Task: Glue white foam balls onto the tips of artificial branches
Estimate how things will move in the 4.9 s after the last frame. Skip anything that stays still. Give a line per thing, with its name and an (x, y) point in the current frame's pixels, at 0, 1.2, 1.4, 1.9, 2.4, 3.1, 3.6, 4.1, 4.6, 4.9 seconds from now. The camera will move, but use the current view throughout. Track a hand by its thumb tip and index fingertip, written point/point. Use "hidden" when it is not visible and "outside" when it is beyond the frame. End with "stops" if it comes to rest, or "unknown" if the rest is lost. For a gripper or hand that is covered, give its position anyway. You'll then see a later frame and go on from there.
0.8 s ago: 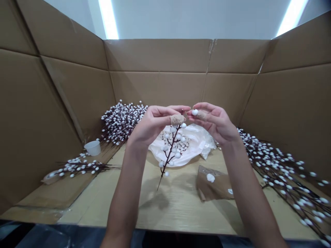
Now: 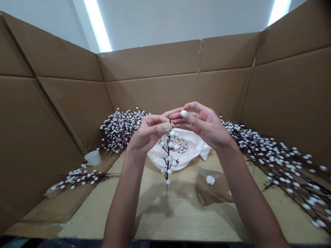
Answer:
brown branch with white foam balls: (168, 153) (170, 153) (168, 155) (166, 156) (160, 155) (163, 154) (158, 153) (159, 153) (164, 148) (157, 137)
white foam ball: (184, 114) (190, 116) (187, 119) (185, 124) (180, 124) (180, 122) (177, 123) (175, 123) (174, 117) (148, 100)
left hand: (169, 128)/(171, 127) (184, 133)/(183, 130) (183, 134)/(183, 130) (184, 136)/(185, 133) (180, 133)/(182, 132) (180, 130)/(181, 130) (176, 128)/(177, 129) (177, 128)/(177, 128) (178, 124)/(177, 125) (153, 107)/(152, 106)
right hand: (185, 115)/(184, 112) (194, 114)/(189, 112) (192, 118)/(187, 117) (187, 123)/(183, 120) (182, 124)/(180, 121) (181, 123)/(180, 121) (178, 122)/(177, 120) (176, 123)/(176, 121) (185, 112)/(177, 111) (172, 160)/(164, 142)

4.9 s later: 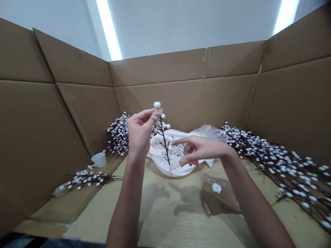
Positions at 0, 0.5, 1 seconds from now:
brown branch with white foam balls: (164, 140) (137, 131) (124, 138)
white foam ball: (157, 105) (110, 101) (97, 104)
left hand: (162, 111)/(161, 110) (122, 105)/(121, 106) (108, 105)/(110, 110)
right hand: (179, 164)/(170, 146) (149, 170)/(158, 164) (137, 176)/(142, 185)

